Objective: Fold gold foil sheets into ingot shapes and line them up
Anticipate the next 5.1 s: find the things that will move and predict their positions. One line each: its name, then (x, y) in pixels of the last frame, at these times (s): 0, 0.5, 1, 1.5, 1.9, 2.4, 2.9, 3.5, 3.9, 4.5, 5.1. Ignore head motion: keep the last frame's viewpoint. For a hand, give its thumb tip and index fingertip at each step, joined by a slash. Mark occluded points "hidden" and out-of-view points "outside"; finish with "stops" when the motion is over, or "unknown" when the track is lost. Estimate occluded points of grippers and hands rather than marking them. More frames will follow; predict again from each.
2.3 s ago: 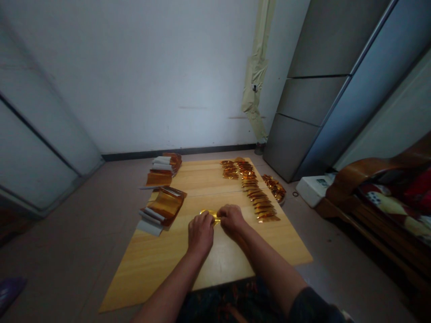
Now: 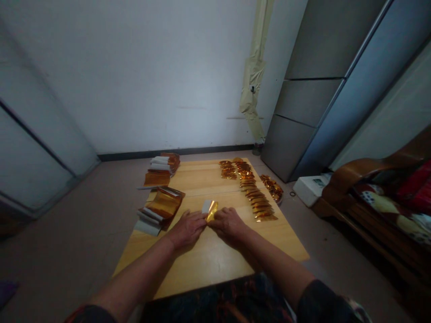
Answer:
left hand: (204, 228)/(210, 228) (208, 222)/(211, 223) (206, 224)/(210, 223) (205, 223)/(210, 220) (200, 228)/(207, 227) (199, 231)/(209, 221) (200, 230)/(209, 222) (202, 229)/(210, 223) (202, 229)/(209, 223) (204, 216)/(205, 219) (202, 220)/(203, 224)
right hand: (212, 227)/(211, 227) (216, 224)/(213, 226) (209, 221)/(211, 223) (211, 220)/(210, 221) (210, 216)/(211, 218) (209, 215)/(209, 216) (209, 215)/(209, 216) (216, 213)/(213, 215) (215, 216)/(212, 215) (214, 220)/(213, 222) (212, 225)/(213, 228)

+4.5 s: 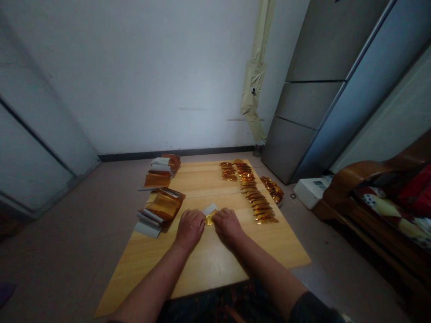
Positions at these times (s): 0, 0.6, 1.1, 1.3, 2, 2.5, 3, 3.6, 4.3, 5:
left hand: (204, 218)/(205, 221) (202, 222)/(204, 226) (204, 227)/(207, 225) (203, 228)/(207, 224) (208, 226)/(206, 226) (205, 226)/(207, 224) (205, 227)/(208, 225) (204, 227)/(207, 226) (204, 227)/(207, 225) (206, 230)/(211, 226)
right hand: (214, 222)/(213, 224) (212, 227)/(214, 230) (213, 228)/(214, 231) (212, 222)/(212, 226) (214, 223)/(215, 227) (214, 224)/(215, 226) (220, 221)/(218, 224) (223, 221)/(221, 224) (220, 224)/(215, 219) (217, 219)/(218, 222)

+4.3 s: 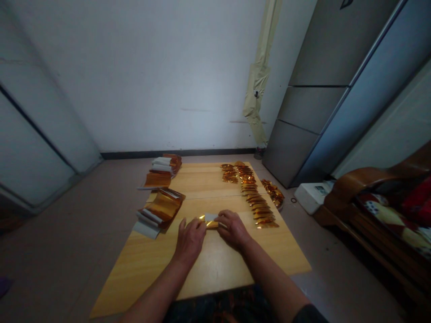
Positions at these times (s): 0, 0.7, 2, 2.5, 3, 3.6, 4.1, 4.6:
right hand: (219, 227)/(214, 222) (216, 221)/(217, 224) (213, 220)/(214, 219) (213, 220)/(214, 219) (215, 219)/(214, 220) (216, 223)/(215, 220) (218, 220)/(216, 217) (216, 220)/(214, 221)

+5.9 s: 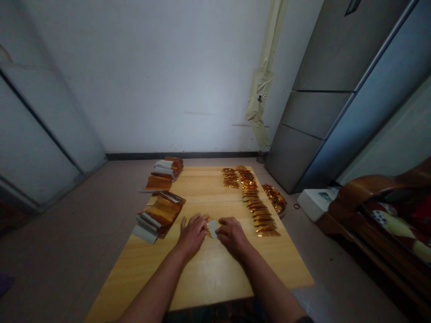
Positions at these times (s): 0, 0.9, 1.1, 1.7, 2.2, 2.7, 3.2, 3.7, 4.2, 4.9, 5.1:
left hand: (203, 231)/(209, 226) (204, 231)/(210, 220) (203, 232)/(211, 221) (204, 233)/(211, 225) (207, 236)/(208, 233) (207, 236)/(208, 234) (209, 235)/(210, 231) (209, 235)/(209, 232) stops

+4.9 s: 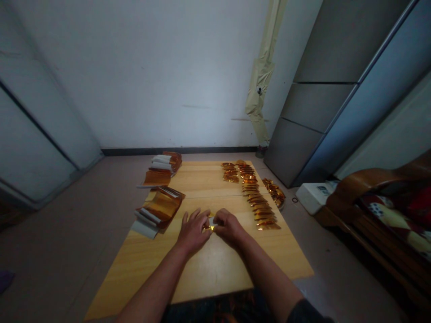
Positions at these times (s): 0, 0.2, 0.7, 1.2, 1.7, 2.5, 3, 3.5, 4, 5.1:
left hand: (209, 231)/(208, 228) (208, 231)/(207, 229) (210, 226)/(208, 226) (204, 226)/(206, 219) (209, 224)/(205, 226) (201, 217)/(204, 217) (203, 217)/(204, 217) (204, 217)/(205, 214) (204, 221)/(208, 218) (197, 224)/(205, 217)
right hand: (218, 228)/(216, 226) (223, 225)/(217, 223) (214, 230)/(208, 229) (216, 229)/(215, 231) (214, 228)/(213, 228) (218, 217)/(217, 219) (219, 217)/(217, 219) (219, 217)/(218, 219) (220, 216)/(219, 219) (212, 219)/(212, 219)

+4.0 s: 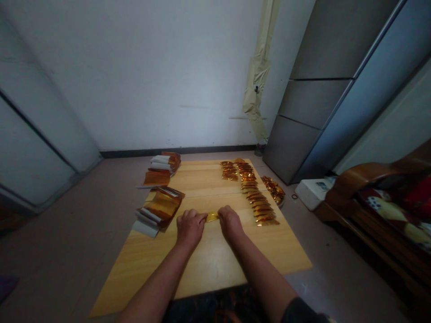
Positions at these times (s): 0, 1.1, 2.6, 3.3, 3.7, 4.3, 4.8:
left hand: (204, 219)/(208, 216) (197, 222)/(205, 215) (197, 223)/(205, 215) (198, 223)/(205, 215) (197, 223)/(203, 219) (197, 222)/(204, 219) (197, 225)/(201, 226)
right hand: (220, 214)/(219, 217) (212, 217)/(212, 217) (219, 211)/(219, 209) (213, 210)/(208, 208) (211, 214)/(208, 212) (217, 210)/(213, 208) (204, 221)/(209, 212)

